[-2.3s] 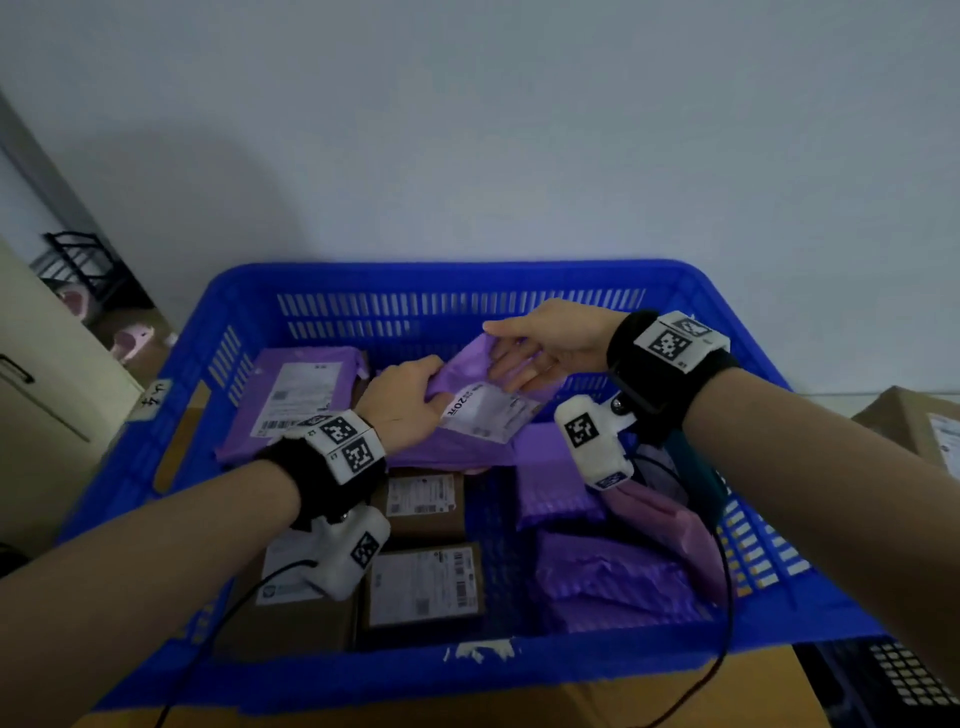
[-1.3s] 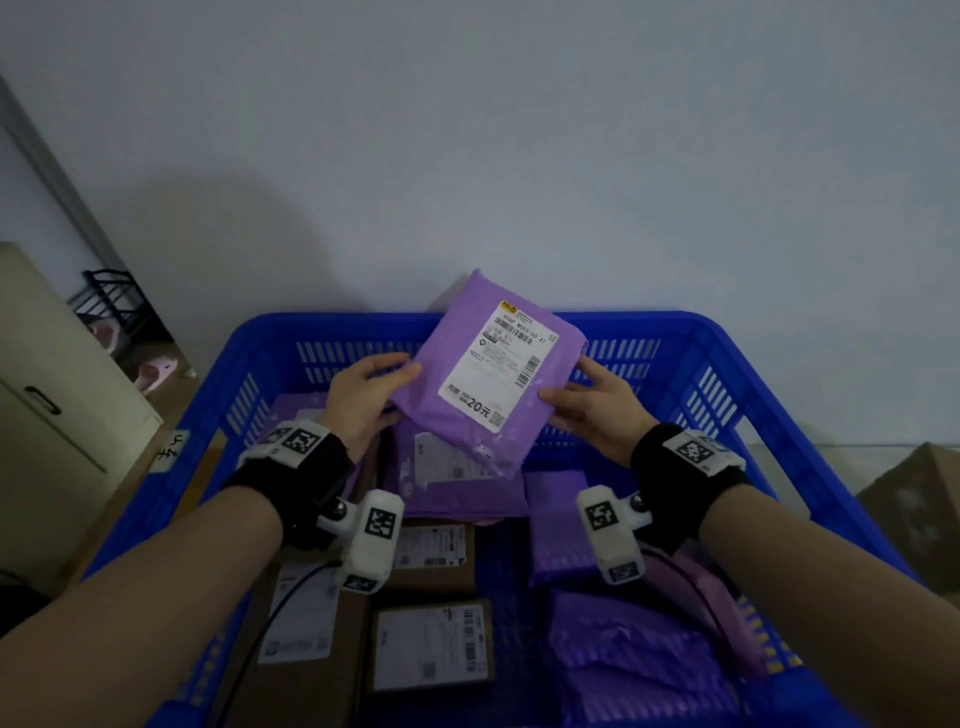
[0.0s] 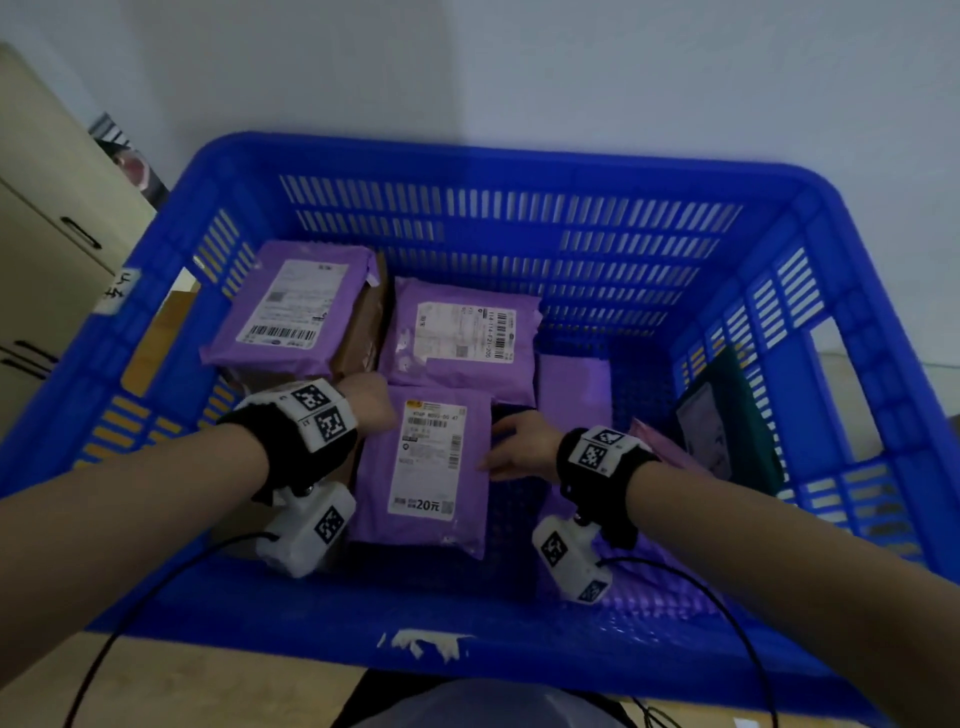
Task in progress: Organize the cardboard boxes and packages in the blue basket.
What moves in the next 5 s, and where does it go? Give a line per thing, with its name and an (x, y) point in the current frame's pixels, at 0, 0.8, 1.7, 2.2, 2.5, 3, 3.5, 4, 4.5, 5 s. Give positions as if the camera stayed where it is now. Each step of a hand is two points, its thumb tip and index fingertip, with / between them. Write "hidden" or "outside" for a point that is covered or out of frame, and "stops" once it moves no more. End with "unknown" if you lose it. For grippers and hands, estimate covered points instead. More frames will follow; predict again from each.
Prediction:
small boxy purple parcel: (574, 398) (575, 398) (618, 312) (577, 258) (568, 265) (582, 289) (587, 357) (634, 337) (598, 357) (578, 356)
left hand: (381, 414)/(372, 428) (552, 436)/(544, 436) (576, 352)/(574, 318) (521, 267)/(533, 285) (522, 276)/(542, 304) (555, 322)/(548, 254) (531, 364)/(556, 298) (561, 339)/(573, 332) (553, 368)/(566, 361) (558, 357)/(568, 349)
right hand: (478, 469)/(482, 444) (590, 442)/(593, 434) (591, 345)/(628, 333) (579, 294)/(585, 287) (600, 298)/(574, 278) (639, 296)/(622, 293) (638, 340)/(645, 312) (683, 326)/(694, 331) (634, 371)/(651, 358) (608, 375)/(617, 365)

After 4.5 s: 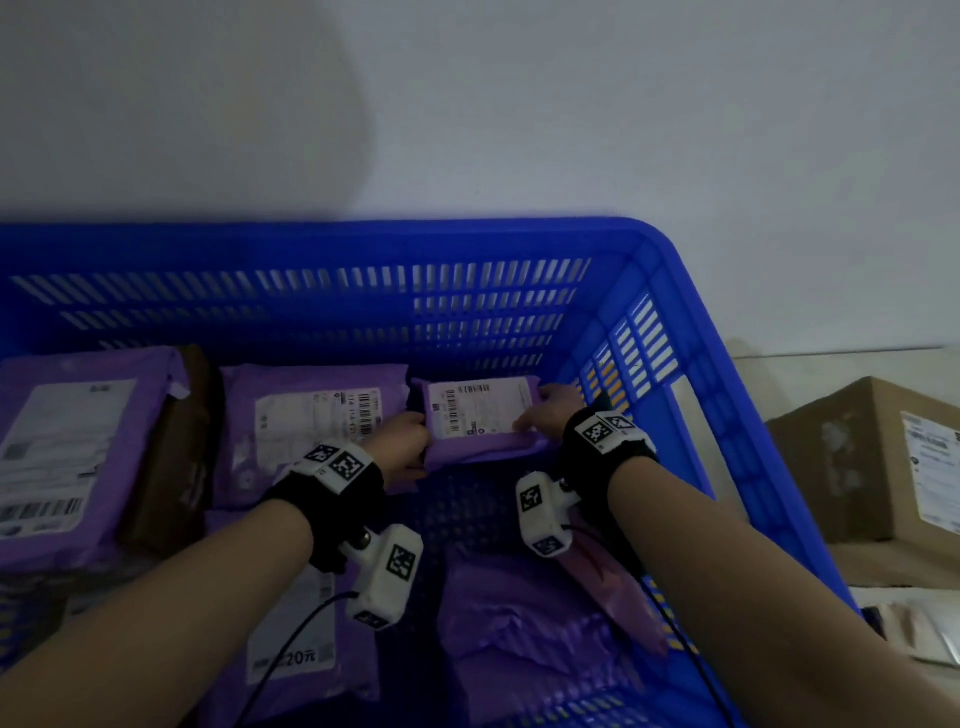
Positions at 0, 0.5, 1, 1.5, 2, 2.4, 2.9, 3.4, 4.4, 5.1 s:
small boxy purple parcel: (480, 417) (460, 418) (458, 424) (458, 424) (458, 424) (458, 424) (458, 424) (458, 424) hidden hidden
pink mailer: (612, 582) (612, 582) (612, 582) (588, 570) (584, 583) (523, 540) (404, 504) (245, 432) (495, 449) (476, 440)
left hand: (431, 444)/(446, 430) (435, 431)/(446, 416) (506, 458)/(520, 444) (535, 537)/(561, 512) (540, 516)/(547, 528) (527, 430)/(536, 459) (442, 409)/(449, 387) (264, 278)/(303, 292) (422, 446)/(437, 433) (412, 426)/(419, 411)
right hand: (518, 427)/(534, 405) (493, 433)/(503, 415) (576, 415)/(574, 408) (588, 575)/(608, 508) (606, 539)/(628, 530) (546, 486)/(569, 470) (452, 497)/(475, 417) (417, 396)/(415, 343) (535, 420)/(548, 411) (507, 426)/(530, 406)

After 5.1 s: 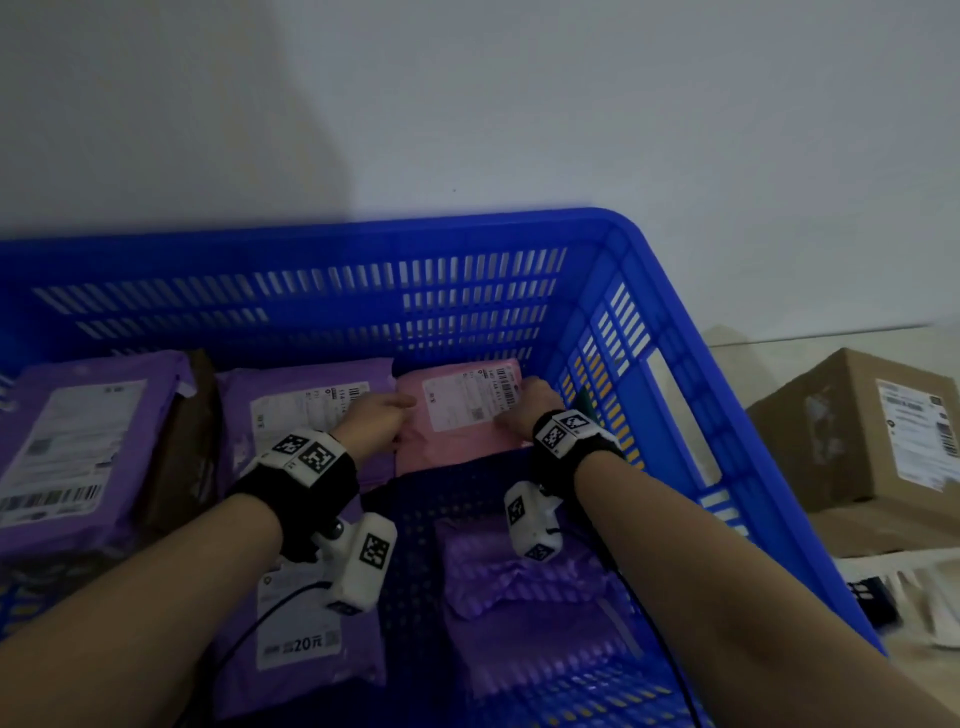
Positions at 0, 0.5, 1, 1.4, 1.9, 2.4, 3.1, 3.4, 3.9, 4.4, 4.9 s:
pink mailer: (462, 414) (456, 458) stops
dark green mailer: hidden (590, 467) (584, 473) (576, 436) (541, 381) (433, 403) (413, 344) (403, 351) (428, 428) (461, 424) (431, 461)
left hand: (407, 416)/(414, 404) (513, 449)/(525, 435) (556, 521)/(577, 499) (550, 467)/(547, 469) (481, 423)/(483, 410) (424, 373)/(411, 357) (334, 355)/(281, 345) (350, 395)/(340, 367) (363, 418)/(358, 400) (377, 442)/(387, 419) (346, 425)/(337, 413)
right hand: (499, 415)/(521, 396) (572, 437)/(580, 402) (600, 494)/(620, 483) (628, 430)/(655, 444) (616, 415)/(615, 393) (481, 334)/(473, 256) (484, 302)/(481, 275) (486, 344)/(485, 317) (502, 424)/(504, 406) (521, 435)/(526, 431) (489, 429)/(510, 408)

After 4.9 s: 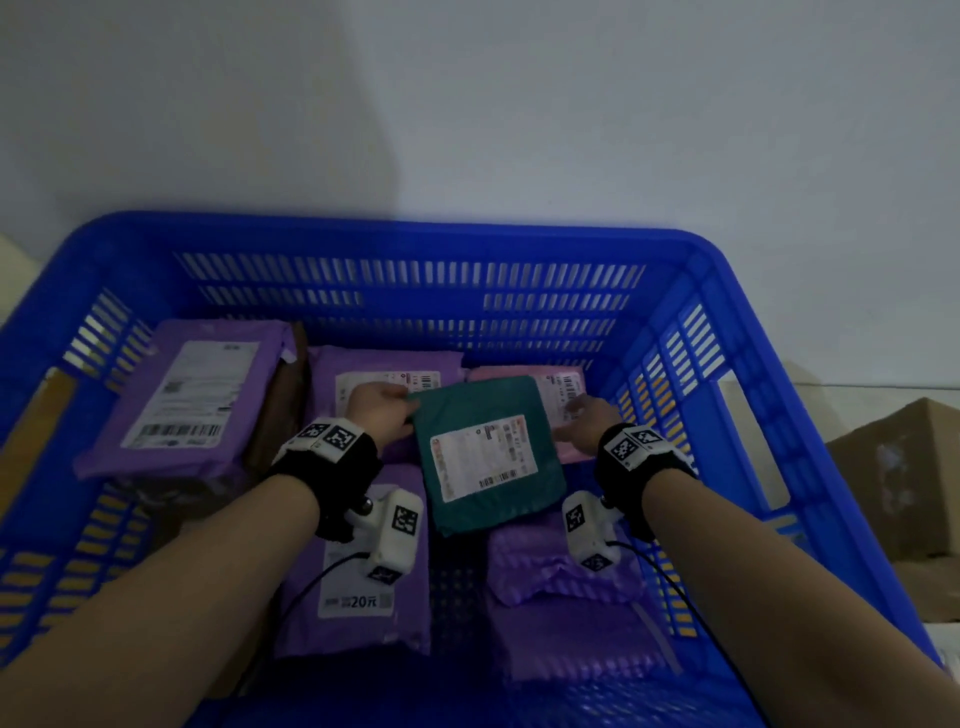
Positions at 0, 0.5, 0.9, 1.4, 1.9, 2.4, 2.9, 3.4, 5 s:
dark green mailer: (486, 453) (483, 442) (433, 397) (387, 413) (396, 415) stops
small crumpled purple mailer: (555, 564) (555, 564) (555, 564) (555, 564) (559, 556) (555, 553) (564, 486) (524, 381) (531, 457)
left hand: (417, 407)/(408, 396) (428, 392)/(427, 393) (379, 403)/(360, 383) (377, 399)/(358, 366) (520, 529)/(502, 529) (526, 543)/(510, 554) (543, 465)/(526, 464) (438, 322)/(458, 373) (494, 462)/(490, 427)
right hand: (545, 431)/(566, 414) (548, 429)/(546, 418) (512, 416)/(503, 393) (468, 411)/(477, 388) (583, 518)/(614, 520) (581, 551)/(608, 550) (593, 477)/(629, 476) (600, 346)/(591, 367) (564, 421)/(569, 393)

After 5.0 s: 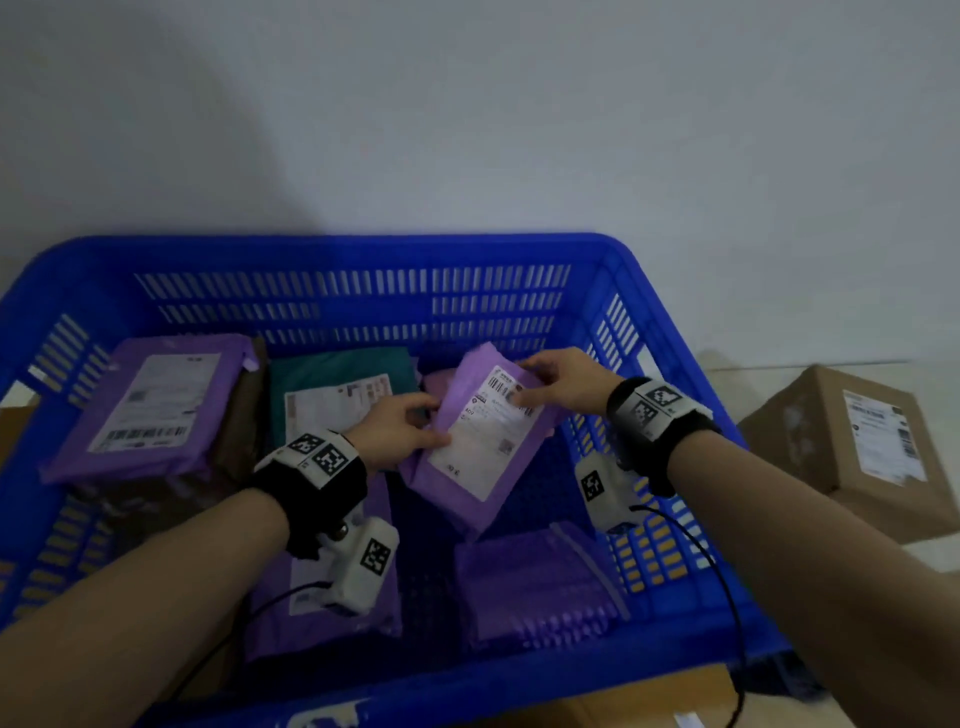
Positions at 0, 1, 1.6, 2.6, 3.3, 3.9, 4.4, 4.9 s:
small crumpled purple mailer: (483, 435) (500, 486) (496, 478) (498, 483) (498, 483) (498, 483) (498, 483) hidden
flat purple mailer with tape strip: (537, 582) (537, 582) (537, 582) (521, 543) (464, 295) (446, 313) (432, 331) (492, 444)
left hand: (450, 443)/(445, 415) (467, 521)/(461, 520) (459, 511)/(449, 513) (476, 533)/(449, 557) (412, 297)/(414, 307) (367, 317)/(369, 317) (371, 336)/(359, 321) (430, 416)/(431, 416)
right hand: (510, 402)/(514, 380) (550, 484)/(547, 472) (536, 473)/(551, 485) (567, 529)/(590, 521) (522, 291)/(534, 307) (541, 290)/(526, 291) (507, 337)/(501, 308) (537, 406)/(551, 415)

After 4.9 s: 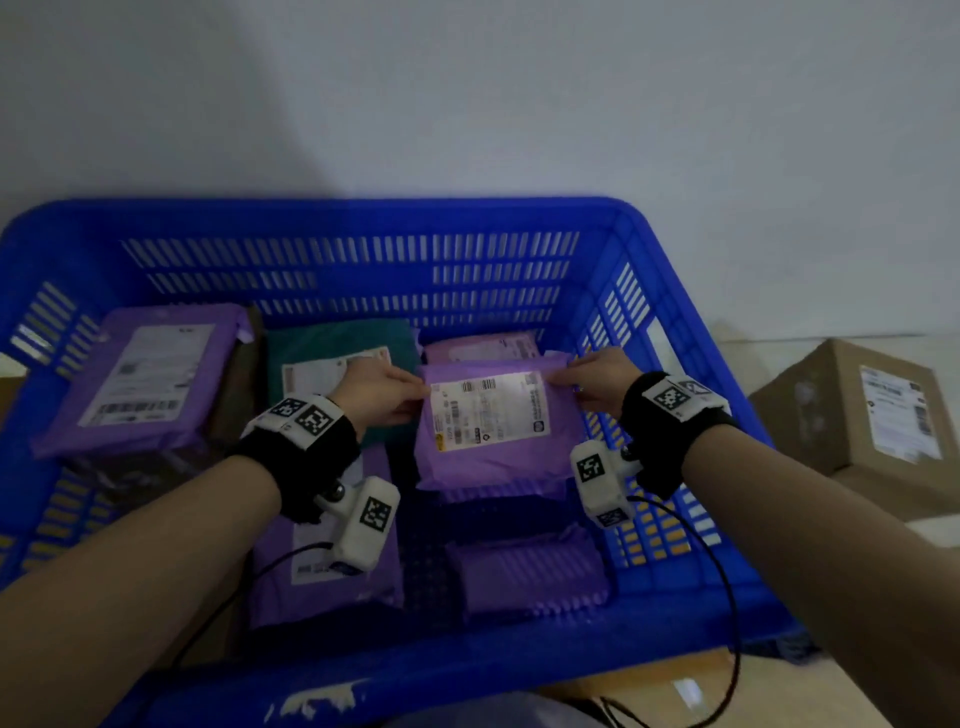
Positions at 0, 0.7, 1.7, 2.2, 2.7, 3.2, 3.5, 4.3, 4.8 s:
flat purple mailer with tape strip: (495, 420) (495, 463) stops
small rectangular purple parcel: (530, 576) (530, 576) (528, 567) (530, 564) (493, 443) (430, 328) (428, 313) (368, 346) (341, 335)
left hand: (431, 391)/(432, 392) (447, 468)/(462, 446) (468, 561)/(449, 555) (476, 560)/(465, 577) (434, 407)/(429, 442) (341, 310)/(359, 321) (352, 313)/(360, 310) (320, 375)/(303, 355) (318, 380)/(270, 336)
right hand: (541, 381)/(556, 390) (528, 434)/(550, 437) (569, 521)/(590, 510) (565, 531)/(593, 533) (542, 411)/(570, 421) (523, 346)/(518, 325) (523, 327)/(513, 321) (421, 354)/(431, 339) (395, 344)/(410, 328)

